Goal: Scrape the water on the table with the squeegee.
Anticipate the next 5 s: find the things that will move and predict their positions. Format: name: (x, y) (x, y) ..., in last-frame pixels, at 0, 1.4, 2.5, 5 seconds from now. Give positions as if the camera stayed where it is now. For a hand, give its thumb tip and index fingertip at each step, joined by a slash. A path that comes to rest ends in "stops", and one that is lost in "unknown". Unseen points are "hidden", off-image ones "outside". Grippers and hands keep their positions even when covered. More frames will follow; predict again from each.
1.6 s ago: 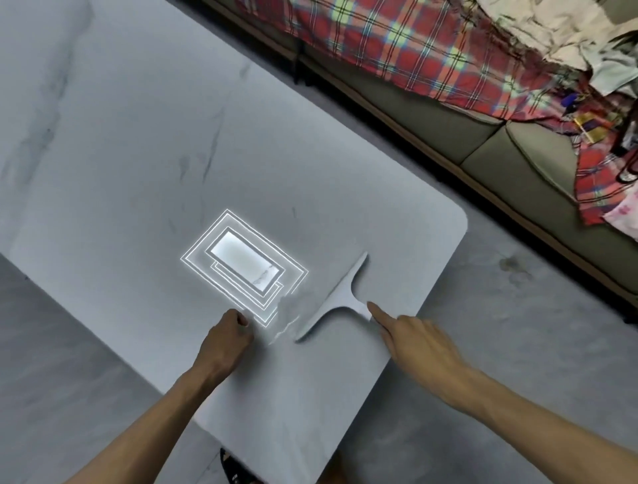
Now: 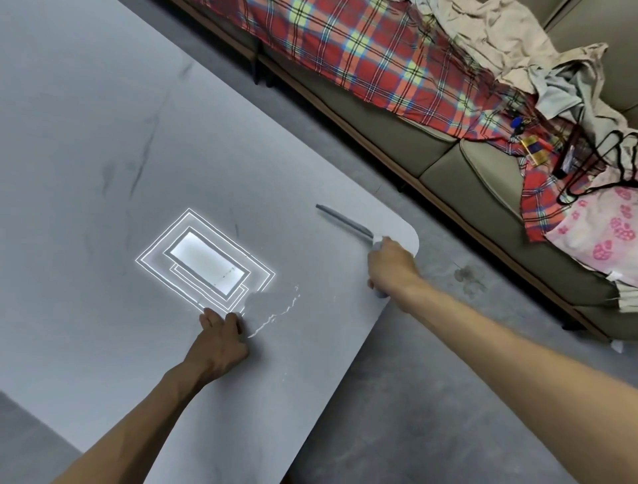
white squeegee: (373, 239) (226, 274) (259, 339) (262, 377)
left hand: (233, 348)/(236, 334) (120, 404)/(133, 386) (150, 401)/(159, 378) outside/(138, 474)
right hand: (379, 257)/(375, 248) (256, 326)/(247, 285) (302, 364)/(281, 329) (254, 479)/(269, 393)

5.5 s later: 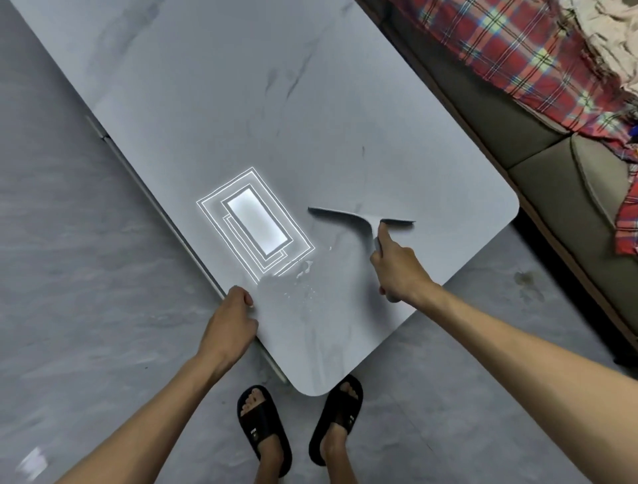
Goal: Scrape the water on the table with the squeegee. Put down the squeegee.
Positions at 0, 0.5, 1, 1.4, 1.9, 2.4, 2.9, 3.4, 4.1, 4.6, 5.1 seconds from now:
white squeegee: (373, 221) (346, 274) (309, 284) (295, 301) (322, 325) (374, 307) (292, 429) hidden hidden outside outside
left hand: (246, 322)/(251, 307) (238, 328)/(246, 314) (236, 338)/(241, 317) (237, 339)/(236, 318) (246, 349)/(247, 328) (271, 346)/(278, 338) outside unknown
right hand: (386, 255)/(377, 227) (372, 322)/(353, 272) (343, 324)/(330, 288) (330, 335)/(314, 301) (362, 352)/(342, 319) (397, 350)/(386, 318) (306, 467)/outside unknown

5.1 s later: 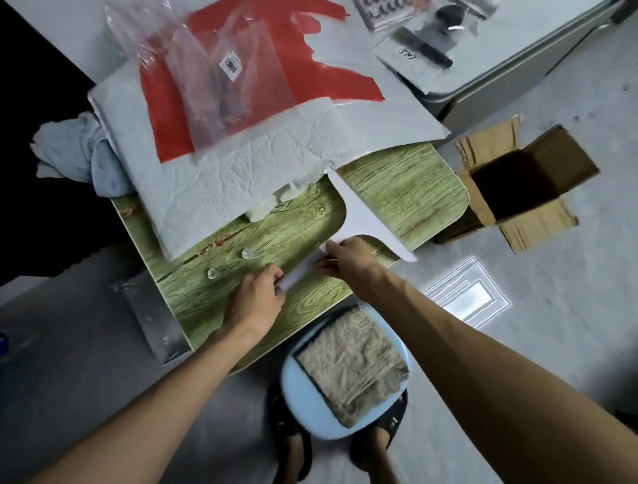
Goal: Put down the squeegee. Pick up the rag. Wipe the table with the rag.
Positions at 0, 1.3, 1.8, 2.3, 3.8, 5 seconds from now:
white squeegee: (353, 226) (364, 234) (364, 234) hidden hidden hidden
gray-brown rag: (352, 364) (428, 363) outside outside outside outside
left hand: (283, 294)/(281, 280) (468, 394)/(463, 368) unknown
right hand: (329, 246)/(322, 254) (537, 440)/(553, 421) unknown

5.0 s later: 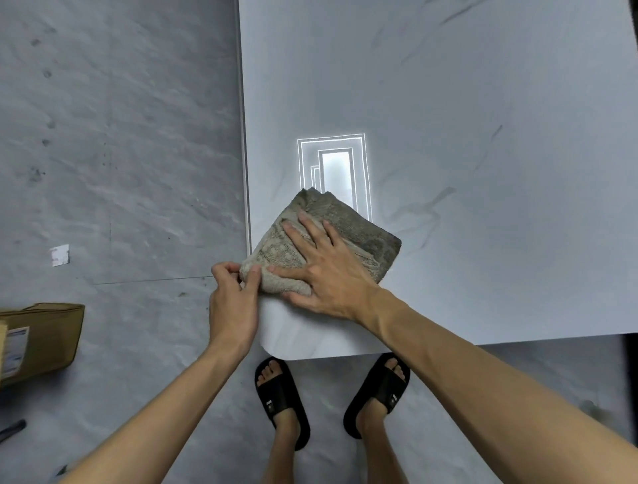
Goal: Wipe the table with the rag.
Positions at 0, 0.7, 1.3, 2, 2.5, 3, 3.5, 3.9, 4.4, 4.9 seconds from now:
gray-brown rag: (324, 247) (480, 268) (561, 276) (341, 287) (322, 314) (507, 293) outside (376, 298) (492, 241) (327, 290)
left hand: (255, 264)/(243, 267) (313, 285)/(283, 273) (305, 283)/(284, 270) (241, 286)/(243, 284) (263, 319)/(250, 301) (364, 320)/(331, 289) (409, 319)/(372, 283) (299, 303)/(287, 280) (261, 316)/(255, 287) (217, 330)/(215, 312)
right hand: (287, 292)/(275, 265) (450, 291)/(447, 246) (531, 278)/(547, 244) (291, 294)/(309, 263) (297, 357)/(280, 330) (485, 314)/(478, 284) (621, 277)/outside (341, 331)/(343, 291) (449, 230)/(471, 207) (323, 327)/(300, 292)

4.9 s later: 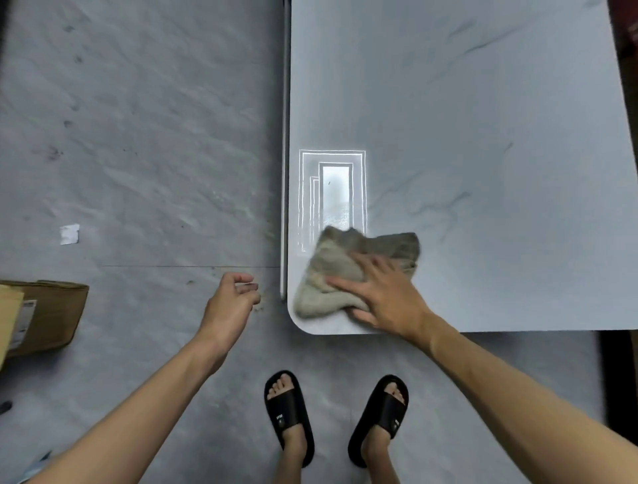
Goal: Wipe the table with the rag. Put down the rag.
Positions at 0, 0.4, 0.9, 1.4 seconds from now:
gray-brown rag: (356, 271) (370, 304) outside outside
left hand: (257, 297)/(255, 282) (269, 326)/(272, 309) outside/(104, 459) outside
right hand: (349, 305)/(332, 272) (347, 313)/(354, 279) outside outside

